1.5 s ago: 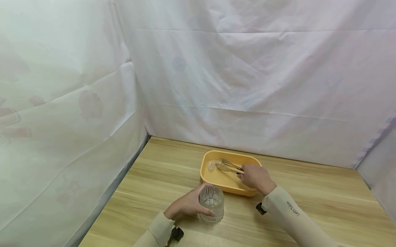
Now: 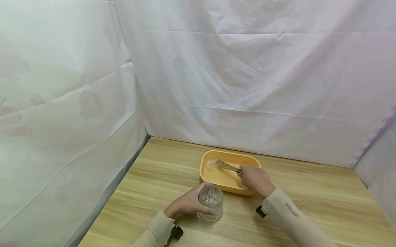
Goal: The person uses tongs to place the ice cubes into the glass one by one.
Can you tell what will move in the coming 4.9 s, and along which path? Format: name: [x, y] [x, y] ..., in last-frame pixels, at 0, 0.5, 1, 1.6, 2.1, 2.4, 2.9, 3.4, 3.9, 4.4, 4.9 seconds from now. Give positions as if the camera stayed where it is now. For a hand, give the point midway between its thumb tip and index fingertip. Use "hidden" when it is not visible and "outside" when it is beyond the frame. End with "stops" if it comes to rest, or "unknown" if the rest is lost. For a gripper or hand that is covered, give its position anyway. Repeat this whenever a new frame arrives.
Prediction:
metal tongs: [234, 169] [236, 166] [238, 163] [240, 162] [241, 163] [242, 163] [240, 166] [238, 173] [236, 179] [235, 182] [235, 183]
clear ice cube: [218, 162] [219, 159] [220, 156] [222, 153] [222, 153] [223, 154] [220, 157] [216, 163] [213, 169] [212, 173] hidden
right hand: [242, 178] [245, 176] [247, 175] [250, 174] [253, 175] [255, 177] [254, 181] [253, 188] [251, 194] [251, 197] [250, 199]

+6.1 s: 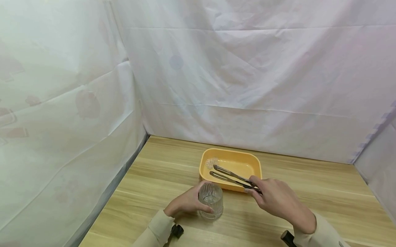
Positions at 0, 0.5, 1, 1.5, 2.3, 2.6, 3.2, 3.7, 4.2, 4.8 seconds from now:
metal tongs: [236, 180] [239, 173] [243, 175] [238, 169] [232, 165] [232, 165] [232, 167] [232, 167] [234, 169] [237, 168]
right hand: [251, 194] [253, 187] [256, 188] [245, 177] [238, 174] [238, 175] [237, 176] [238, 177] [241, 179] [246, 178]

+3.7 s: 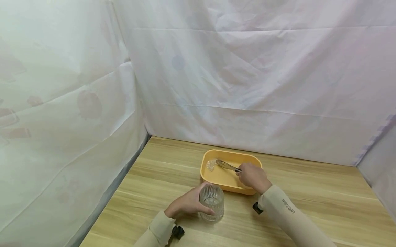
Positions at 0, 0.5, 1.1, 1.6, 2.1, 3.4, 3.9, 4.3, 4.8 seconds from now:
metal tongs: [234, 168] [236, 171] [239, 169] [241, 168] [241, 169] [240, 183] [236, 190] [235, 193] [234, 194]
clear ice cube: [218, 163] [220, 165] [221, 162] [223, 161] [222, 162] [218, 173] [213, 181] [212, 184] [211, 186]
right hand: [240, 178] [243, 180] [247, 180] [251, 180] [253, 182] [253, 198] [251, 204] [249, 207] [247, 208]

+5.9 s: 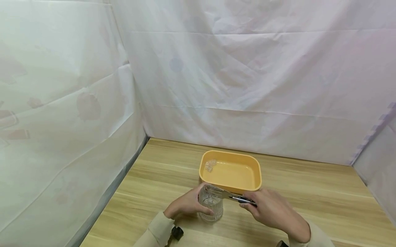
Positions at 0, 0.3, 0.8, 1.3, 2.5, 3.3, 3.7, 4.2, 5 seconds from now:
metal tongs: [232, 196] [232, 196] [232, 195] [233, 187] [227, 172] [226, 172] [229, 172] [232, 173] [234, 172]
clear ice cube: hidden hidden hidden hidden [208, 167] [210, 166] [213, 165] [215, 166] [217, 164]
right hand: [244, 210] [244, 210] [244, 208] [245, 199] [234, 183] [232, 182] [236, 182] [239, 183] [242, 183]

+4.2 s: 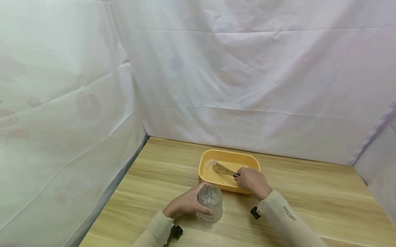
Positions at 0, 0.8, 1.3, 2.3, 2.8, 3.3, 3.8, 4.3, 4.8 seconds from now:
metal tongs: [231, 173] [234, 171] [240, 171] [241, 173] [240, 177] [239, 182] [239, 184] [238, 185] [237, 188]
clear ice cube: [215, 165] [216, 164] [221, 163] [220, 163] [218, 168] [215, 172] [214, 175] [213, 177] [212, 179]
right hand: [238, 183] [242, 183] [250, 184] [254, 187] [253, 191] [252, 196] [252, 199] [252, 201] [250, 202]

